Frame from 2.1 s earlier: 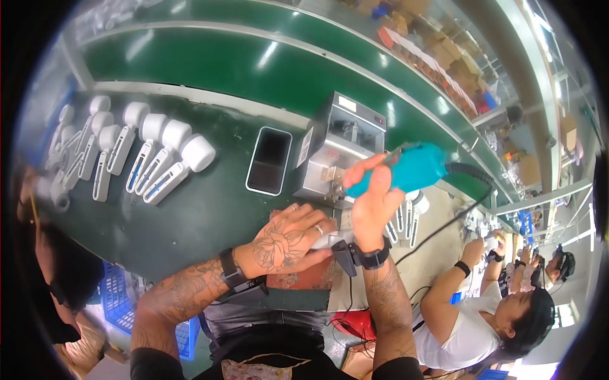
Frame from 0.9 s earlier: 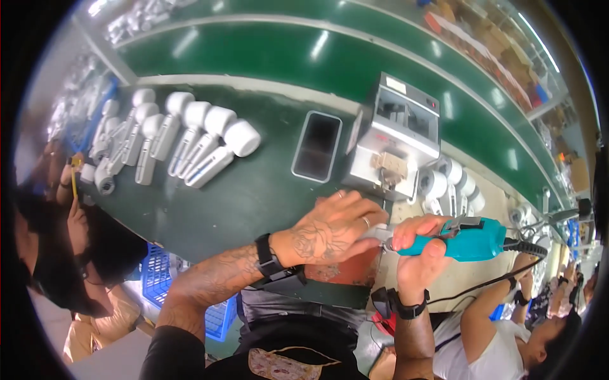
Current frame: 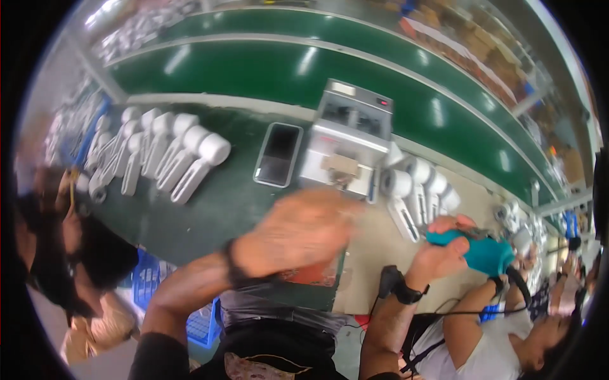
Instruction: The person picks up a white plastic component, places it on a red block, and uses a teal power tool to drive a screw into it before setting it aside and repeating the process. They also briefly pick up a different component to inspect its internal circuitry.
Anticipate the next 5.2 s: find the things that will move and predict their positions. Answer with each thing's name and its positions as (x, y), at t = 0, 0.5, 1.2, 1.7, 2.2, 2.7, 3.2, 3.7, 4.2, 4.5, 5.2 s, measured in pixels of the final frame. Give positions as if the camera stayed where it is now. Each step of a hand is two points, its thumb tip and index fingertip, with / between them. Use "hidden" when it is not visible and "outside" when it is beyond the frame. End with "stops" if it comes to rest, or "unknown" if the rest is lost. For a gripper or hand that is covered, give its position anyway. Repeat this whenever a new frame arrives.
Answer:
teal electric screwdriver: (473, 250) (485, 259) (463, 278) (411, 166) (414, 189) (415, 218) (406, 214) (412, 162) (421, 216) (408, 239) (417, 265)
white handheld fan housing: (400, 201) (410, 194) (348, 248) (342, 241) (343, 237) (342, 236) (340, 236) (343, 235) (343, 238) (339, 235) (342, 251)
left hand: (346, 230)/(354, 211) (405, 224)/(406, 214) (339, 249)/(341, 233) (332, 252)/(343, 228) (331, 248)/(341, 220) unknown
right hand: (466, 244)/(461, 215) (487, 255)/(476, 230) (487, 309)/(465, 233) (393, 161)/(381, 140) (390, 182)/(377, 166) (394, 219)/(385, 192) (382, 213)/(377, 202) (382, 156)/(374, 149) (398, 210)/(383, 187) (393, 245)/(385, 216) (417, 268)/(397, 247)

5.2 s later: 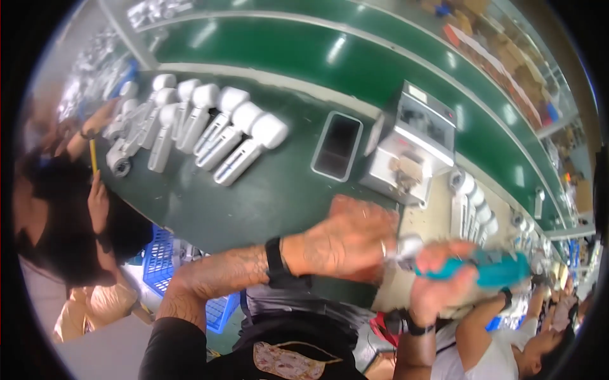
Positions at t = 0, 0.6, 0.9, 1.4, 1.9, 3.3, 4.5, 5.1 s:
teal electric screwdriver: (473, 270) (459, 337) (462, 332) (452, 335) (471, 283) (477, 260) (478, 227) (472, 227)
white handheld fan housing: (398, 250) (271, 137) (264, 141) stops
white handheld fan housing: (461, 199) (461, 199) (461, 199) (464, 210) (399, 252) (392, 244) (393, 236) (395, 235)
left hand: (377, 257)/(385, 241) (272, 155)/(270, 134) (465, 225)/(449, 210) (455, 220)/(447, 205) (379, 256)/(388, 246) (387, 251)/(393, 237) (380, 246)/(394, 218) (379, 247)/(393, 221)
right hand: (475, 273)/(454, 252) (444, 356)/(430, 315) (445, 347)/(436, 308) (421, 333)/(433, 308) (462, 292)/(445, 259) (464, 270)/(446, 215) (465, 228)/(447, 200) (451, 223)/(438, 213)

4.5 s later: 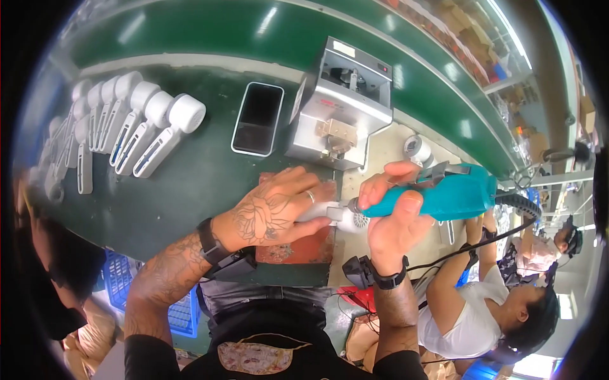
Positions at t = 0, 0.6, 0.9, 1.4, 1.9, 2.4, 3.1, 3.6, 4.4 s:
teal electric screwdriver: (430, 195) (422, 194) (424, 172) (402, 130) (431, 221) (419, 219) (464, 208) (462, 212) (464, 217)
white handheld fan housing: (333, 213) (334, 210) (337, 213) (332, 214) (336, 211) (333, 210) (191, 151) (190, 141) (190, 141)
white handheld fan housing: (375, 141) (375, 141) (375, 141) (375, 141) (375, 141) (375, 141) (375, 141) (375, 141) (395, 152)
left hand: (321, 223)/(331, 192) (321, 225)/(331, 195) (320, 223)/(331, 196) (315, 221)/(331, 195) (319, 222)/(332, 194) (317, 220)/(333, 192) (196, 167)/(202, 130) (270, 138)/(274, 106) (382, 161)/(377, 156)
right hand: (415, 199)/(389, 166) (396, 193)/(380, 182) (401, 164)/(378, 154) (380, 126)/(367, 122) (414, 230)/(389, 190) (391, 218)/(377, 204) (469, 197)/(454, 175) (460, 206)/(448, 183) (465, 211)/(454, 188)

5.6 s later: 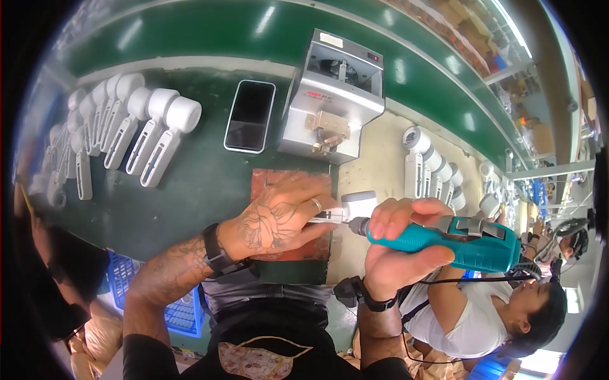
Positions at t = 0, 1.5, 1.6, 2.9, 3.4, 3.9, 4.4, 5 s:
teal electric screwdriver: (449, 243) (435, 219) (440, 215) (417, 181) (410, 163) (400, 111) (425, 212) (402, 201)
white handheld fan housing: (341, 212) (333, 210) (333, 209) (329, 207) (329, 205) (324, 201) (329, 203) (325, 209)
left hand: (325, 226)/(334, 204) (324, 221)/(328, 202) (324, 218)/(326, 199) (318, 218)/(323, 191) (319, 216)/(322, 191) (315, 212)/(320, 187) (315, 213)/(324, 188) (316, 220)/(328, 193)
right hand: (457, 263)/(414, 196) (431, 232)/(395, 173) (438, 226)/(400, 173) (391, 179)/(376, 163) (391, 158)/(372, 150) (370, 102)/(355, 102) (404, 216)/(385, 179) (381, 202)/(370, 191)

